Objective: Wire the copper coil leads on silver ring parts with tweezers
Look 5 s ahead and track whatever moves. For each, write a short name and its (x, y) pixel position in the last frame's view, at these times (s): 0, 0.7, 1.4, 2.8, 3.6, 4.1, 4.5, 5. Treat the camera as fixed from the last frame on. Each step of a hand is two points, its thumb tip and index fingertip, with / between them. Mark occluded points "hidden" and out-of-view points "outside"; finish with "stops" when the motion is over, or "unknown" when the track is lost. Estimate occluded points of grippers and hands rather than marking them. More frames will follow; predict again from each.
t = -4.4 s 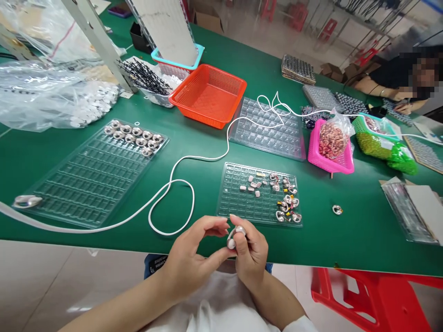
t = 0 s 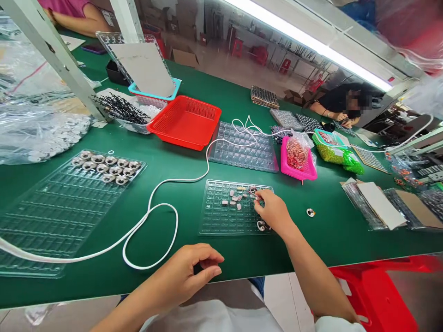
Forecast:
silver ring part: (255, 196) (212, 247) (208, 250) (209, 255) (210, 246) (215, 243) stops
metal tweezers: (257, 197) (230, 252) (228, 253) (224, 264) (225, 257) (231, 253) (230, 250) (234, 243)
left hand: (220, 267)/(225, 267) (212, 250)/(214, 240) (210, 250)/(214, 241) (207, 247)/(217, 239) (208, 244)/(217, 239) (213, 247)/(216, 240) (212, 249)/(216, 246) (212, 249)/(218, 244)
right hand: (258, 202)/(254, 198) (218, 258)/(213, 245) (214, 260)/(211, 250) (218, 260)/(208, 251) (218, 252)/(212, 245) (221, 248)/(217, 244) stops

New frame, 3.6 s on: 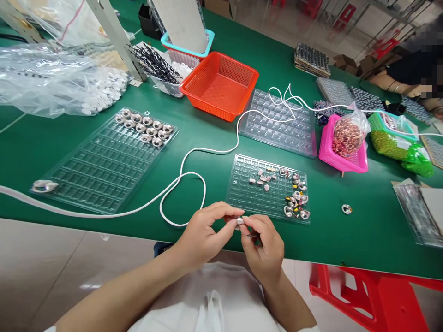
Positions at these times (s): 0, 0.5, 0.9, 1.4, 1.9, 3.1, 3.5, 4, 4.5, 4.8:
silver ring part: (239, 221) (245, 220) (243, 222) (246, 223) (246, 222) (237, 233) (235, 245) (240, 224) stops
metal tweezers: (253, 235) (260, 233) (258, 230) (264, 224) (263, 226) (257, 238) (254, 248) (261, 223) (259, 220) (261, 219)
left hand: (237, 219)/(247, 216) (242, 223)/(246, 218) (241, 225)/(245, 223) (242, 226)/(248, 222) (243, 225)/(246, 223) (239, 239)/(236, 235) (237, 251)/(230, 240) (243, 219)/(239, 221) (238, 234)/(243, 217) (236, 231)/(245, 219)
right hand: (245, 228)/(241, 221) (248, 226)/(246, 221) (246, 226)/(242, 221) (248, 225)/(244, 221) (248, 225)/(246, 220) (243, 237)/(235, 233) (241, 245)/(232, 242) (245, 223)/(240, 219) (243, 221)/(243, 211) (246, 219)/(246, 210)

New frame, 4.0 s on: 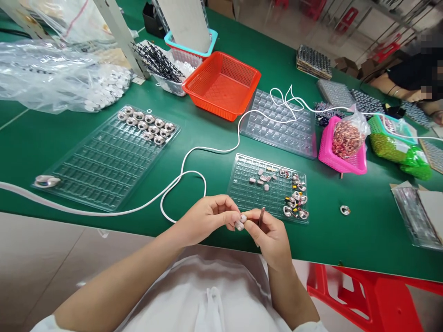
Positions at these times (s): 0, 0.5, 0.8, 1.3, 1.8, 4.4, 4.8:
silver ring part: (240, 222) (239, 217) (240, 220) (247, 220) (243, 219) (62, 185) (55, 184)
metal tweezers: (260, 221) (259, 218) (261, 217) (256, 213) (255, 213) hidden hidden
left hand: (243, 217)/(239, 219) (237, 232)/(243, 215) (236, 229)/(245, 217) (240, 223)/(245, 220) (239, 223)/(243, 221) (57, 183)/(61, 182) (52, 184)/(58, 184)
right hand: (245, 221)/(240, 217) (243, 219)/(243, 209) (246, 217)/(246, 208) (244, 215)/(242, 213) (243, 216)/(240, 212) unknown

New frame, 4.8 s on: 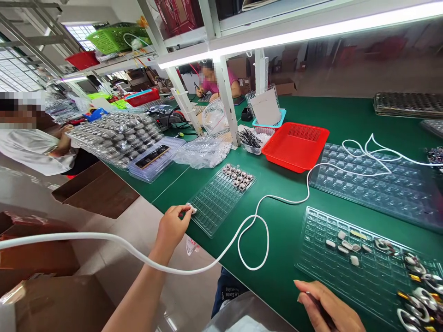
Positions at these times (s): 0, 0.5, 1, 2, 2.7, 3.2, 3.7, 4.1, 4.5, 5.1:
silver ring part with yellow tab: (383, 244) (383, 244) (383, 244) (376, 278) (318, 289) (314, 289) (308, 280) (309, 280) (315, 291) (320, 288)
metal tweezers: hidden hidden outside (410, 281) (346, 306) (347, 316) (349, 314) (350, 315) (344, 307) (339, 298)
left hand: (192, 210)/(192, 210) (190, 223)/(189, 223) unknown

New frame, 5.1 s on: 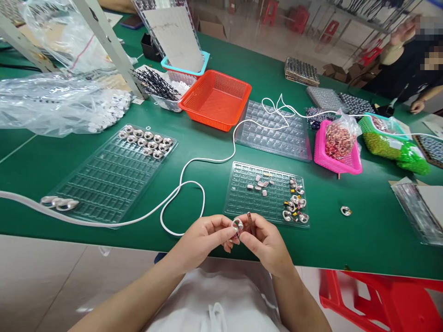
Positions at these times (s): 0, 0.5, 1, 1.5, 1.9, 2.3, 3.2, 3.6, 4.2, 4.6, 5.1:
silver ring part with yellow tab: (237, 225) (235, 218) (243, 218) (233, 256) (239, 258) (230, 226) (233, 215) (235, 217) (236, 217) (235, 220) (239, 224)
metal tweezers: (250, 225) (251, 227) (256, 222) (241, 239) (241, 232) (248, 228) (251, 224) (255, 215) (255, 213) (252, 214) (254, 218)
left hand: (238, 229)/(237, 236) (236, 221)/(238, 221) (231, 221)/(235, 226) (229, 243)/(243, 248) (230, 258)/(251, 254) (232, 226)/(236, 222) (237, 214)/(236, 208) (239, 215)/(238, 209) (241, 217)/(241, 213) (240, 219)/(240, 217) (236, 225)/(243, 217)
right hand: (240, 235)/(236, 225) (235, 226)/(236, 231) (245, 226)/(245, 231) (239, 248)/(237, 251) (235, 240)/(239, 247) (240, 228)/(235, 241) (239, 222)/(237, 222) (242, 217)/(243, 220) (240, 220)/(239, 222) (241, 222)/(244, 227) (240, 220)/(241, 224)

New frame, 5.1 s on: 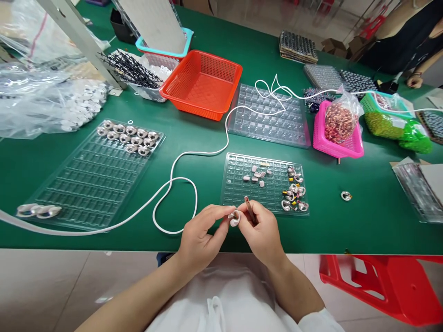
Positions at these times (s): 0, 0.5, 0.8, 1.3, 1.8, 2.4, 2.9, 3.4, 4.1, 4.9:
metal tweezers: (251, 211) (252, 208) (251, 207) (249, 208) (243, 228) (246, 224) (245, 218) (246, 213) (248, 209) (249, 207)
right hand: (236, 214)/(237, 219) (237, 213)/(237, 218) (236, 214)/(236, 217) (235, 215)/(236, 220) (234, 224)/(226, 223) (238, 223)/(234, 223) (239, 218)/(236, 221) (239, 214)/(239, 220) (241, 214)/(242, 221) (237, 217)/(240, 222)

